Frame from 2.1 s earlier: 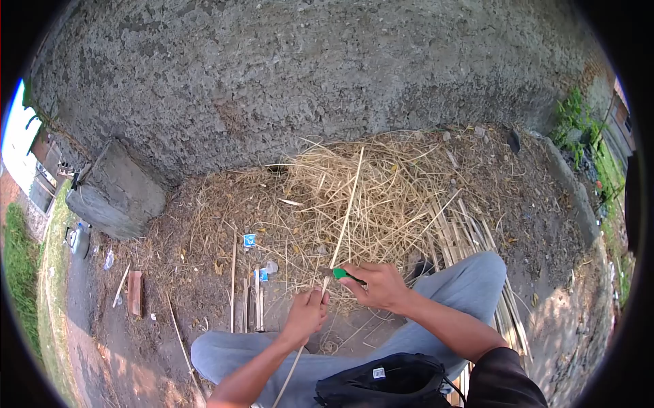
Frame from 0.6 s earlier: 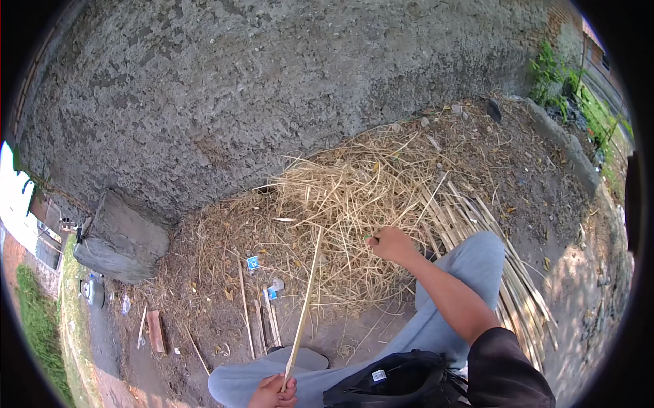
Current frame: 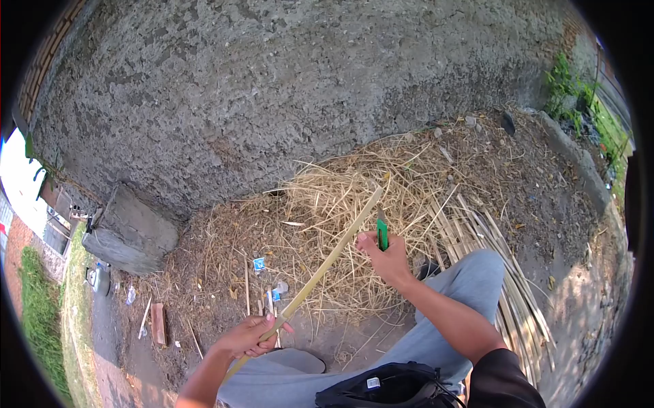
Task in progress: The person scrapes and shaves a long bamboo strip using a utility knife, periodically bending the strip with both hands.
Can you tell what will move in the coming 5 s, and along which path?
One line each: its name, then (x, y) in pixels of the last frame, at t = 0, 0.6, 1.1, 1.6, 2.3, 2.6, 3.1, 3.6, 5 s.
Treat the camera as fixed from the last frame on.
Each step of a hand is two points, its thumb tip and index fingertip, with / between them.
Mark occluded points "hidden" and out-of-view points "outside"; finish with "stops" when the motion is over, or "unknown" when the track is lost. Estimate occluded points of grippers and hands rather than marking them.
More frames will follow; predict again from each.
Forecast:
long bamboo strip: (289, 310) (293, 277) (281, 277) (271, 273) (267, 272) (265, 274) (282, 296) (308, 291) (321, 322)
green utility knife: (383, 235) (409, 230) (416, 231) (413, 233) (413, 233) (412, 232) (410, 223) (356, 272) (354, 264)
left hand: (272, 314)/(289, 331) (272, 286)/(268, 299) (270, 280)/(262, 288) (264, 281)/(255, 276) (261, 277)/(251, 276) (258, 280)/(251, 276) (279, 314)/(266, 311) (306, 303)/(313, 319) (320, 327)/(324, 341)
right hand: (363, 236)/(359, 243) (396, 218)/(395, 222) (407, 215)/(404, 221) (406, 214)/(400, 220) (403, 220)/(398, 219) (402, 221)/(398, 215) (400, 208)/(394, 206) (353, 278)/(350, 260) (352, 267)/(351, 259)

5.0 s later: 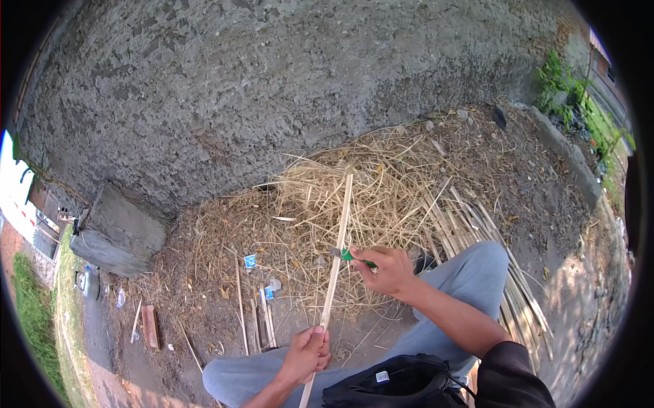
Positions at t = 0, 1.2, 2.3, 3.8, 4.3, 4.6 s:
long bamboo strip: (324, 321) (295, 348) (304, 309) (265, 251) (278, 264) (279, 269)
green utility knife: (357, 259) (365, 249) (385, 232) (402, 220) (438, 199) (459, 210)
left hand: (324, 327)/(329, 341) (290, 368)/(298, 378) (306, 319)/(303, 322) (184, 301)/(199, 290) (172, 295)/(175, 287) (177, 297)/(179, 290)
right hand: (355, 262)/(354, 254) (362, 253)/(364, 250) (382, 235)/(381, 227) (399, 223)/(398, 213) (423, 200)/(427, 187) (457, 185)/(459, 190)

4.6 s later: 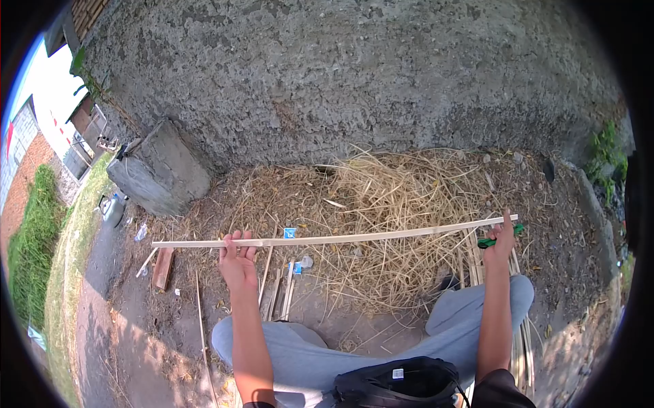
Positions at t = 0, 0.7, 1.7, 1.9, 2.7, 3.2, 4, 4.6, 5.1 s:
long bamboo strip: (342, 239) (364, 239) (359, 234) (367, 235) (360, 242) (368, 238) (352, 246) (464, 135) (475, 210)
green utility knife: (501, 236) (506, 224) (505, 227) (498, 228) (487, 235) (490, 235) (413, 268) (496, 216) (489, 228)
left hand: (226, 240)/(228, 234) (234, 241)/(219, 235) (225, 244)/(221, 231) (224, 243)/(227, 241) (219, 251)/(235, 248) (223, 249)/(234, 248) (213, 250)/(226, 248) (263, 241)/(274, 242) (340, 264)/(335, 250)
right hand: (506, 213)/(505, 219) (499, 209)/(503, 207) (500, 207)/(501, 205) (506, 206)/(499, 202) (495, 215)/(485, 217) (498, 211)/(490, 212) (412, 265)/(405, 248) (481, 202)/(484, 196) (478, 209)/(470, 211)

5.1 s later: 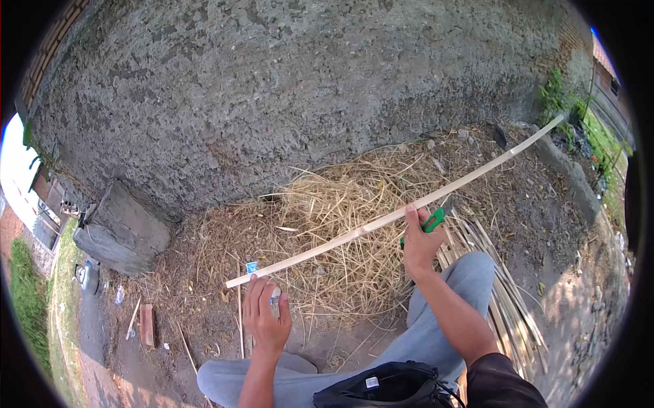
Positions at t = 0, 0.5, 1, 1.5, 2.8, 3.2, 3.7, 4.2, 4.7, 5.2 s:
long bamboo strip: (409, 209) (384, 226) (347, 254) (325, 269) (306, 277) (310, 277) stops
green utility knife: (429, 223) (399, 242) (369, 262) (348, 275) (322, 304) stops
left hand: (280, 295)/(271, 285) (310, 316)/(310, 294) (323, 331)/(327, 320) (313, 313)/(320, 309) (298, 309)/(313, 320) (302, 314)/(316, 320) (302, 313)/(316, 320) (303, 315)/(317, 320) (304, 318)/(318, 326) (306, 319)/(316, 328)
right hand: (412, 208)/(404, 211) (376, 233)/(374, 235) (344, 268)/(345, 267) (339, 280)/(343, 271) (323, 309)/(317, 298) (321, 315)/(321, 307) (323, 314)/(323, 307) stops

